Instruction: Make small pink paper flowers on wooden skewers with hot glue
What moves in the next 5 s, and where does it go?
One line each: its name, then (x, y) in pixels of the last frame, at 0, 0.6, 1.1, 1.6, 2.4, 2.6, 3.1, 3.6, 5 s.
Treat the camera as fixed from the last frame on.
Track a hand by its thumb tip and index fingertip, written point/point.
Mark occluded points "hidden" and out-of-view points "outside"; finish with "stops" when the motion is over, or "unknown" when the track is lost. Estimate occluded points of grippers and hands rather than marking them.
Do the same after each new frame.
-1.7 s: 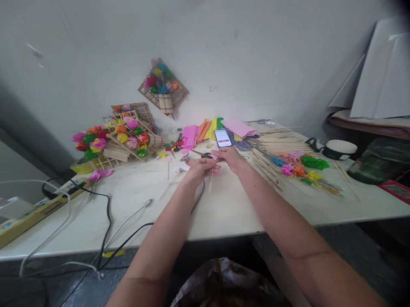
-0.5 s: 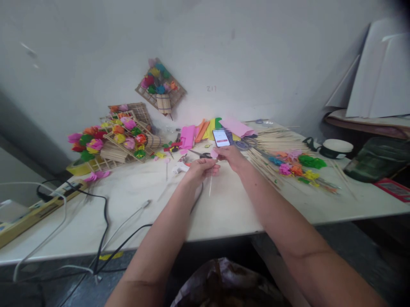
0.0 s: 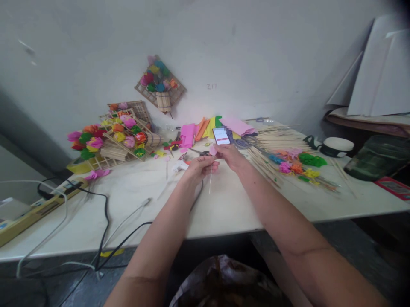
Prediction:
pink paper flower on wooden skewer: (211, 171) (213, 172) (215, 171) (212, 167) (215, 169) (215, 170) (215, 170) (215, 170) (212, 161)
right hand: (213, 146)/(212, 151) (212, 148)/(213, 153) (212, 151)/(215, 156) (214, 145)/(211, 150) (213, 148)/(213, 151) (213, 148)/(214, 150) (213, 150)/(214, 151) (215, 146)/(215, 151) (219, 149)/(210, 144)

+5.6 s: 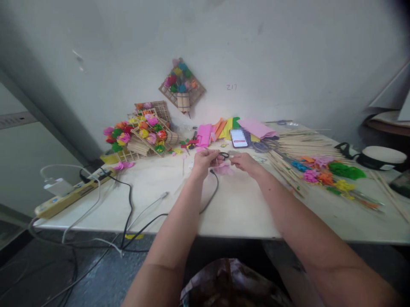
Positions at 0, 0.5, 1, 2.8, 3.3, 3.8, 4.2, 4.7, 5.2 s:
pink paper flower on wooden skewer: (206, 159) (187, 163) (175, 166) hidden hidden hidden hidden (172, 167) (172, 167)
wooden skewer with small pink bud: (184, 165) hidden hidden hidden hidden hidden (172, 157) (205, 149) (207, 153)
pale pink paper petal: hidden hidden hidden hidden hidden hidden hidden (221, 165) (222, 154)
right hand: (227, 158)/(232, 164) (233, 160)/(234, 165) (232, 160)/(232, 166) (226, 163)/(222, 163) (226, 163)/(223, 162) (227, 162)/(223, 162) (228, 162)/(224, 160) (225, 165)/(219, 164) (224, 155)/(223, 156)

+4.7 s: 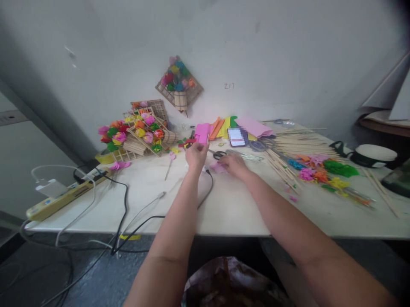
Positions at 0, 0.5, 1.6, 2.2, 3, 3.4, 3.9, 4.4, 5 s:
wooden skewer with small pink bud: (202, 148) (205, 152) (210, 151) (209, 152) (207, 152) (208, 152) (212, 152) (226, 164) (228, 175)
pale pink paper petal: (219, 164) (220, 153) (224, 149) (222, 153) (220, 151) (221, 151) (222, 153) (229, 157) (231, 160)
left hand: (207, 143)/(204, 149) (211, 149)/(210, 150) (220, 150)/(219, 154) (222, 150)/(220, 153) (221, 148)/(219, 151) (222, 148)/(219, 151) (224, 151)/(221, 154) (230, 157)/(227, 159) (232, 161)/(230, 163)
right hand: (223, 164)/(217, 163) (222, 154)/(221, 155) (231, 150)/(230, 151) (244, 155)/(244, 156) (245, 152)/(244, 154) (242, 148)/(240, 150) (220, 161)/(223, 162) (231, 150)/(227, 149) (228, 152)/(228, 151)

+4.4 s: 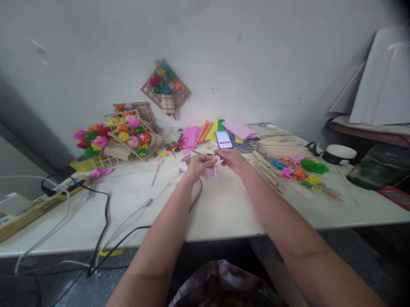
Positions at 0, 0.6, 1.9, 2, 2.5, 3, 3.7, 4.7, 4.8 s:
wooden skewer with small pink bud: (215, 167) (217, 177) (196, 155) (197, 155) (194, 154) stops
pale pink paper petal: (217, 159) (219, 163) (209, 156) (209, 156) (201, 149) stops
left hand: (217, 160)/(216, 162) (220, 164)/(218, 165) (209, 153)/(208, 155) (209, 153)/(207, 155) (205, 150)/(203, 152) (203, 152)/(202, 152) stops
right hand: (218, 153)/(215, 152) (216, 155)/(216, 154) (210, 163)/(208, 163) (209, 164)/(209, 164) (209, 161)/(211, 162) (208, 168)/(210, 168) stops

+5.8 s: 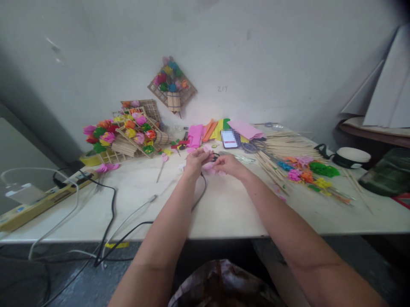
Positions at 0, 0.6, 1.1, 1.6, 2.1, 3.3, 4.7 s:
wooden skewer with small pink bud: (197, 155) (201, 155) (201, 155) (200, 155) (184, 148) (159, 140) (191, 155)
pale pink paper petal: (207, 149) (212, 150) (210, 150) (205, 148) (188, 136) (151, 125) (198, 147)
white hot glue gun: (183, 169) (183, 169) (183, 169) (183, 169) (183, 169) hidden (211, 147)
left hand: (212, 152)/(209, 151) (216, 154)/(212, 145) (217, 155)/(211, 145) (214, 152)/(213, 155) (192, 139)/(192, 141) (160, 128)/(160, 128) (202, 152)/(200, 153)
right hand: (214, 169)/(215, 169) (220, 147)/(219, 154) (208, 148)/(213, 152) (207, 144)/(211, 148) (195, 159)/(196, 156) unknown

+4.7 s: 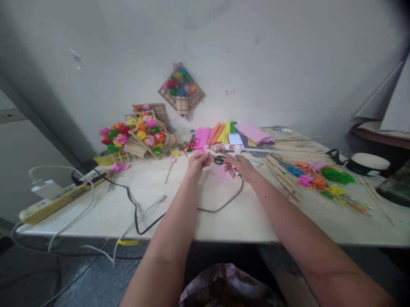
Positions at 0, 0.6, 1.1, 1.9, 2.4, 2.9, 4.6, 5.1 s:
wooden skewer with small pink bud: (199, 157) (200, 157) (200, 157) (199, 157) (199, 157) (200, 157) (188, 153) (184, 151)
pale pink paper petal: (206, 150) (207, 150) (206, 149) (206, 149) (206, 149) (207, 150) (189, 142) (185, 140)
white hot glue gun: (228, 151) (229, 150) (229, 150) (226, 150) (226, 150) (227, 150) hidden (209, 170)
left hand: (210, 154)/(208, 156) (211, 154)/(209, 156) (210, 154)/(209, 156) (210, 154)/(208, 156) (210, 154)/(208, 156) (211, 155)/(209, 157) (193, 146)/(193, 147) (190, 145)/(188, 146)

